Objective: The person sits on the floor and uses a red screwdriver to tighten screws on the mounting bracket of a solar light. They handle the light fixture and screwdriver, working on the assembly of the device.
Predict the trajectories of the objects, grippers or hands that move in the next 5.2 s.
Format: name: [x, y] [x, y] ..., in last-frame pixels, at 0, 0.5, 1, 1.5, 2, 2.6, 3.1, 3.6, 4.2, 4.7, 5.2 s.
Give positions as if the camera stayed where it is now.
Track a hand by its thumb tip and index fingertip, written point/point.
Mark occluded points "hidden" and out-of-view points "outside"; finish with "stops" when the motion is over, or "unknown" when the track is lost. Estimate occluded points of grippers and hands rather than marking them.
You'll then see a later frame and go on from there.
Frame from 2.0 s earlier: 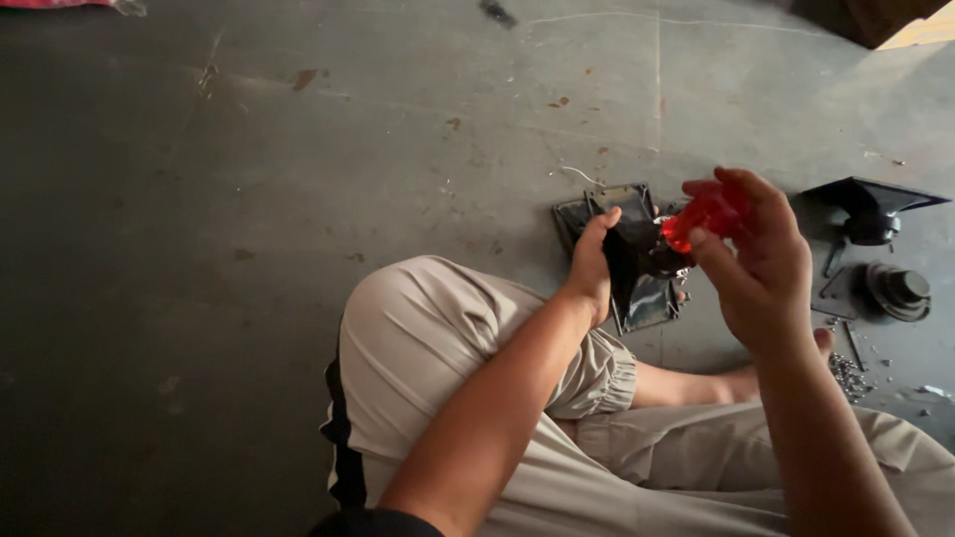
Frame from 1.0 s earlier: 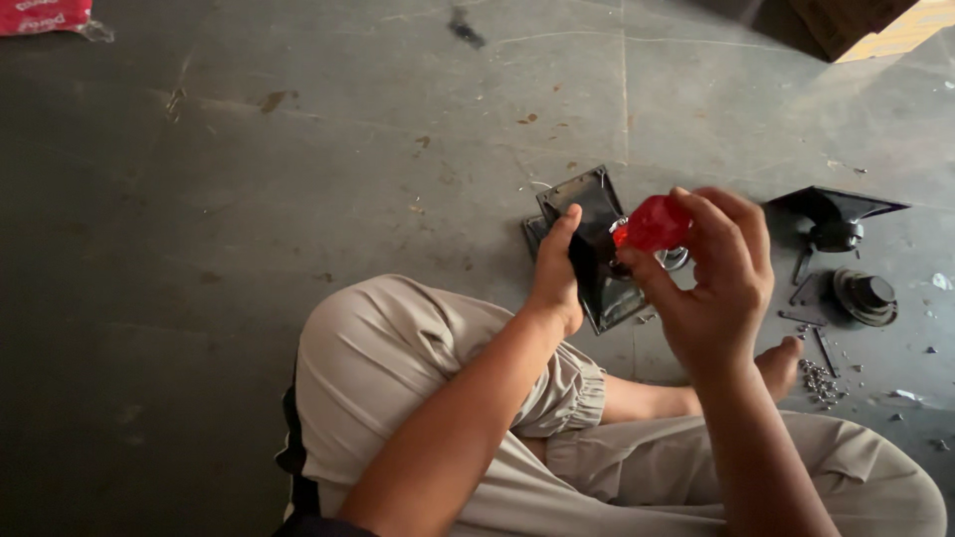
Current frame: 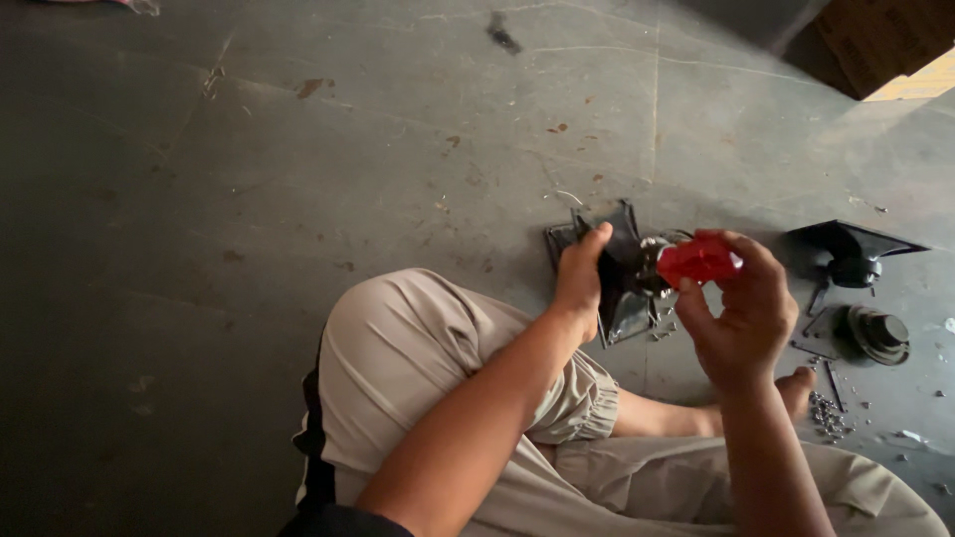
red-handled screwdriver: [692, 263] [667, 259] [654, 269] [660, 270] [660, 272] [656, 287] [654, 272] [650, 279] [657, 274] stops
black horn-shaped fixture: [625, 268] [613, 283] [590, 291] [598, 294] stops
left hand: [604, 229]/[624, 243] [604, 232]/[586, 255] [580, 230]/[570, 249] [590, 235]/[583, 256] stops
right hand: [679, 278]/[726, 235] [655, 272]/[691, 228] [636, 281]/[665, 243] [633, 279]/[670, 243] [642, 284]/[670, 234] [638, 280]/[659, 256] [636, 284]/[669, 248] [642, 286]/[659, 247] [645, 288]/[662, 244] [640, 275]/[653, 248] [641, 278]/[657, 247]

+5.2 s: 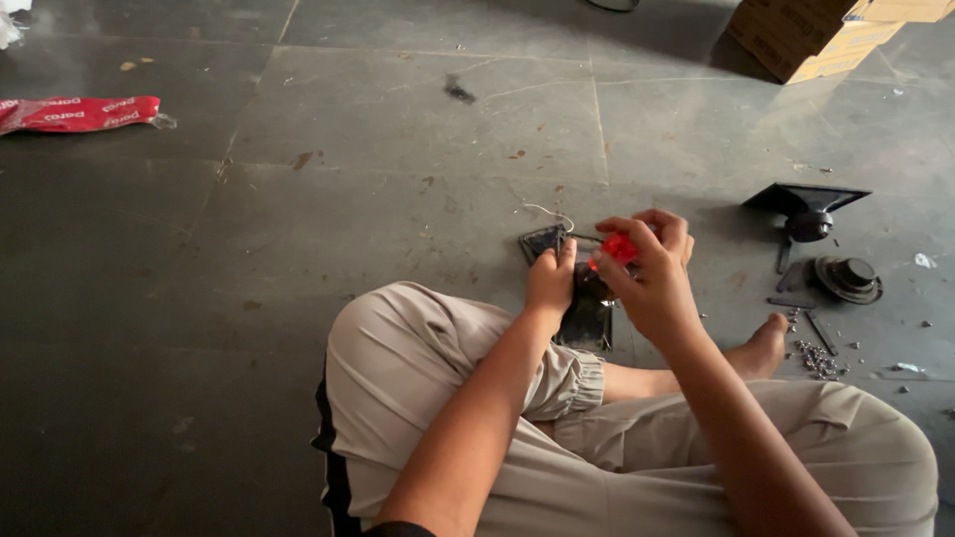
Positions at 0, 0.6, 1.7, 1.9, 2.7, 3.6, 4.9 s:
right hand: [602, 257]/[609, 227] [600, 258]/[617, 220] [601, 254]/[621, 217] [610, 250]/[634, 219] [599, 267]/[608, 226] [603, 271]/[656, 218] [593, 265]/[622, 230]

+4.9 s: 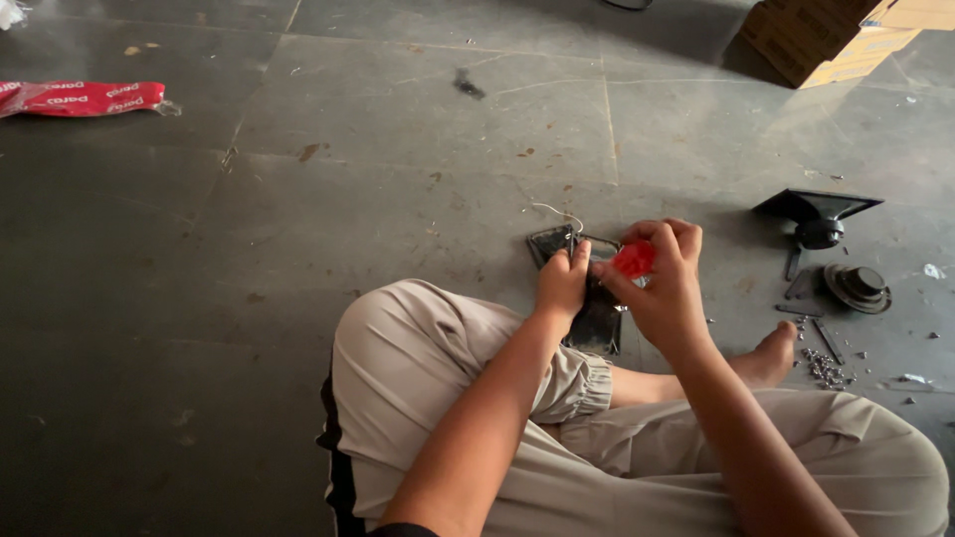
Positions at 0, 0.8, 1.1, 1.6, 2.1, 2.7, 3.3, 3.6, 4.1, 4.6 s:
red-handled screwdriver: [631, 261] [635, 256] [682, 267] [648, 275] hidden hidden [693, 256] hidden hidden hidden
black horn-shaped fixture: [600, 295] [599, 296] [604, 286] [591, 270] [589, 264] [588, 247] [585, 253] [577, 257] [575, 274] [579, 281]
left hand: [584, 242]/[579, 264] [584, 243]/[580, 264] [579, 239]/[573, 258] [567, 237]/[557, 248] [561, 236]/[547, 247] [564, 228]/[546, 238] [554, 228]/[541, 235] [542, 229]/[535, 239] [537, 233]/[548, 240] [554, 234]/[562, 237]
right hand: [602, 267]/[633, 233] [609, 265]/[632, 241] [644, 252]/[660, 241] [615, 270]/[636, 278] [612, 276]/[632, 285] [614, 260]/[626, 266] [673, 245]/[682, 237] [663, 284]/[677, 281] [644, 293]/[652, 289] [632, 275]/[647, 271]

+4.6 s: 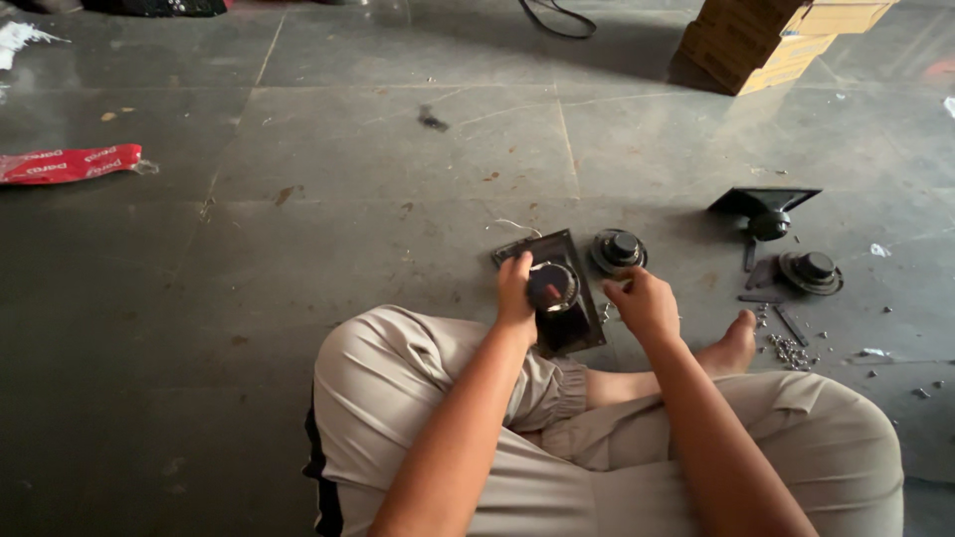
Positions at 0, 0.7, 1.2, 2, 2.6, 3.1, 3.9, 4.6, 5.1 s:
red-handled screwdriver: hidden hidden [636, 284] [641, 284] [654, 279] [641, 286] [645, 289] [626, 297] [620, 296]
black horn-shaped fixture: [554, 292] [529, 267] [539, 284] [553, 324] [559, 308] [559, 311] [558, 316] stops
left hand: [525, 250]/[533, 253] [487, 239]/[484, 242] [511, 240]/[501, 250] [591, 282]/[588, 278] [583, 253]/[579, 248] [584, 254]/[580, 250] [591, 261]/[588, 253] [591, 262]/[586, 260] [597, 267]/[596, 259]
right hand: [604, 282]/[618, 277] [649, 271]/[662, 262] [614, 293]/[635, 244] [629, 295]/[644, 257] [636, 285]/[657, 257] [623, 289]/[642, 265] [628, 289]/[646, 266] [605, 306]/[622, 274] [601, 304]/[619, 278]

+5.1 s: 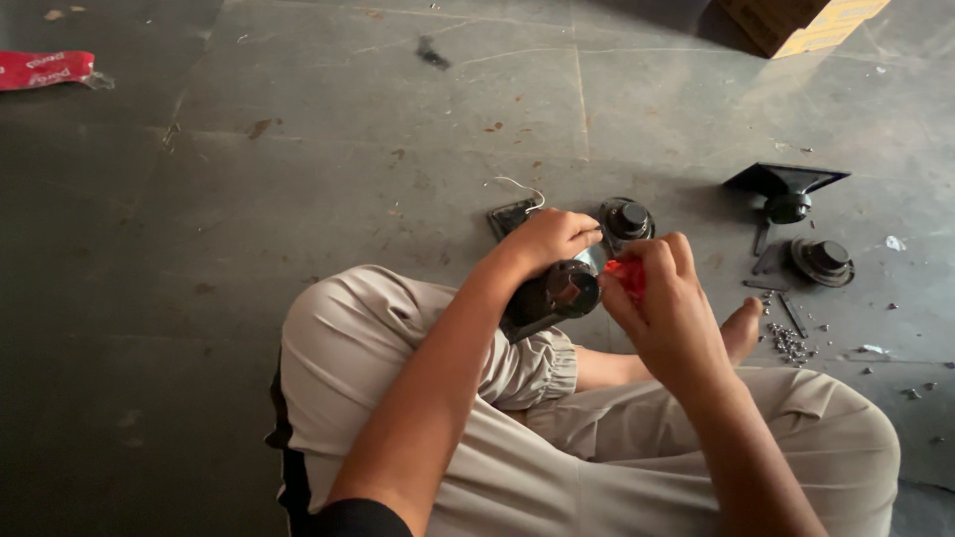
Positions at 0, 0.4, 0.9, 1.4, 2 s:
red-handled screwdriver: [625, 276] [633, 268] [623, 274] [619, 241] [614, 244]
right hand: [604, 283]/[626, 255] [605, 267]/[634, 244] [602, 271]/[636, 262] [605, 256]/[616, 211] [597, 262]/[612, 208]

